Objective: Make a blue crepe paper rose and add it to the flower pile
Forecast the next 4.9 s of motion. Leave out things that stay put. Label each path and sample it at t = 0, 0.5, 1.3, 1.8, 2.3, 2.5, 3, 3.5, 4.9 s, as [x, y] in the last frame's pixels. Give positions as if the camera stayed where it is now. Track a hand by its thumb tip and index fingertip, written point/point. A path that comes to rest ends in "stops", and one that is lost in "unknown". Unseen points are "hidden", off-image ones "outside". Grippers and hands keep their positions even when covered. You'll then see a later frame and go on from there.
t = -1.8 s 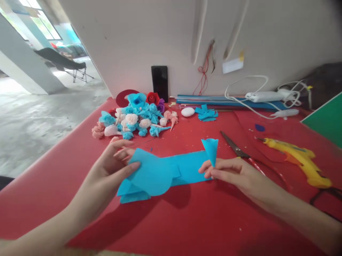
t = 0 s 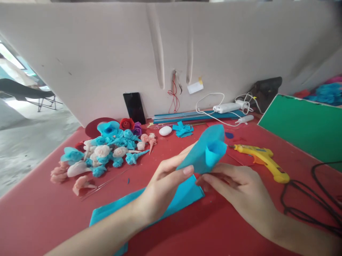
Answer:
blue crepe paper rosebud on wire stem: [214, 155] [200, 173] [209, 162] [212, 166] [206, 161] [191, 151] [200, 160] [207, 164] [202, 170]
rounded blue crepe paper petal: [203, 149] [198, 155] [200, 150] [201, 154] [197, 151] [190, 147] [199, 153] [205, 152] [201, 170]
left hand: [196, 165]/[209, 167] [196, 168]/[211, 168] [201, 170]/[222, 173] [214, 181]/[218, 185] [207, 172]/[214, 176] [198, 160]/[205, 159] [206, 169]/[211, 177] [210, 176]/[222, 179] [187, 155]/[201, 149]
right hand: [201, 175]/[198, 180] [203, 178]/[200, 187] [198, 181]/[198, 198] [197, 185]/[204, 204] [195, 189]/[200, 200] [195, 187]/[196, 183] [200, 178]/[212, 196] [199, 180]/[212, 192] [197, 185]/[212, 201]

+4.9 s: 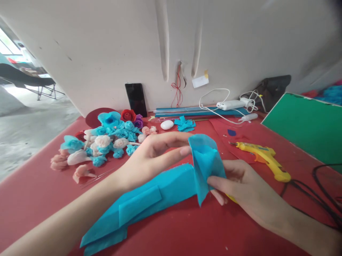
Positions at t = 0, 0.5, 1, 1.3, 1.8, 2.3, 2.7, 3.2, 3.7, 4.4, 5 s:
blue crepe paper rosebud on wire stem: [206, 164] [197, 171] [191, 174] [194, 179] [191, 175] [192, 172] [192, 169] [192, 166] [193, 168] [194, 177] [193, 176]
rounded blue crepe paper petal: [206, 164] [197, 180] [199, 179] [201, 184] [205, 185] [205, 181] [207, 181] [207, 179] [208, 179] [215, 186] [215, 183]
left hand: [193, 147]/[209, 141] [200, 190]/[207, 131] [203, 203]/[216, 155] [200, 200]/[214, 181] [198, 196]/[208, 201] [199, 190]/[208, 201] [204, 195]/[206, 197] [208, 189]/[213, 187] [205, 194]/[205, 194] [212, 200]/[208, 205] [217, 196]/[211, 205]
right hand: [200, 179]/[215, 195] [202, 191]/[213, 202] [199, 201]/[202, 209] [198, 200]/[199, 202] [200, 203]/[194, 200] [202, 197]/[203, 206] [204, 197]/[201, 201] [205, 192]/[210, 199] [207, 185]/[210, 202] [209, 202]/[213, 211] [209, 201]/[204, 203]

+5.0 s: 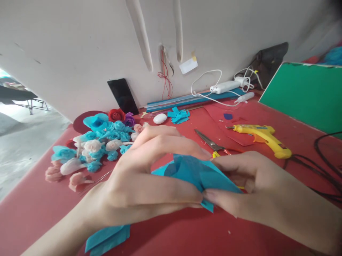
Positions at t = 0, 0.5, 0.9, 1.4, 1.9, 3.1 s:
blue crepe paper rosebud on wire stem: [180, 171] [182, 172] [184, 173] [179, 186] [177, 184] [180, 176]
rounded blue crepe paper petal: [204, 176] [210, 162] [211, 160] [208, 168] [205, 164] [204, 156]
left hand: [200, 194]/[199, 202] [202, 195]/[192, 111] [196, 191]/[185, 113] [196, 185]/[199, 191] [201, 191]/[189, 187] [200, 183]/[193, 179]
right hand: [200, 195]/[196, 198] [205, 188]/[214, 199] [206, 183]/[212, 194] [203, 188]/[214, 201] [219, 186]/[233, 206] [209, 180]/[206, 190]

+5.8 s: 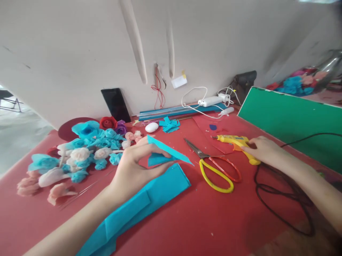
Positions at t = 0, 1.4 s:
blue crepe paper rosebud on wire stem: [160, 159] [174, 186]
rounded blue crepe paper petal: [168, 150] [185, 170]
left hand: [172, 160]/[170, 157] [182, 181]/[185, 184]
right hand: [242, 141]/[247, 143] [186, 158]/[187, 169]

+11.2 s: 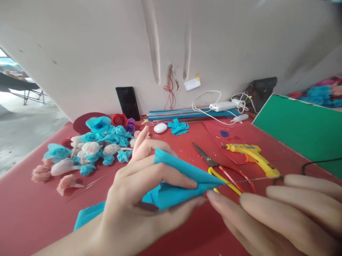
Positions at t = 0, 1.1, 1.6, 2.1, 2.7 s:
blue crepe paper rosebud on wire stem: [179, 195] [198, 194] [196, 195] [194, 195] [179, 197]
rounded blue crepe paper petal: [184, 174] [186, 182] [189, 183] [182, 179] [184, 176]
left hand: [198, 186]/[192, 192] [187, 186]/[197, 201] [191, 182]/[194, 201] [192, 188]/[196, 207] [200, 193]/[192, 195]

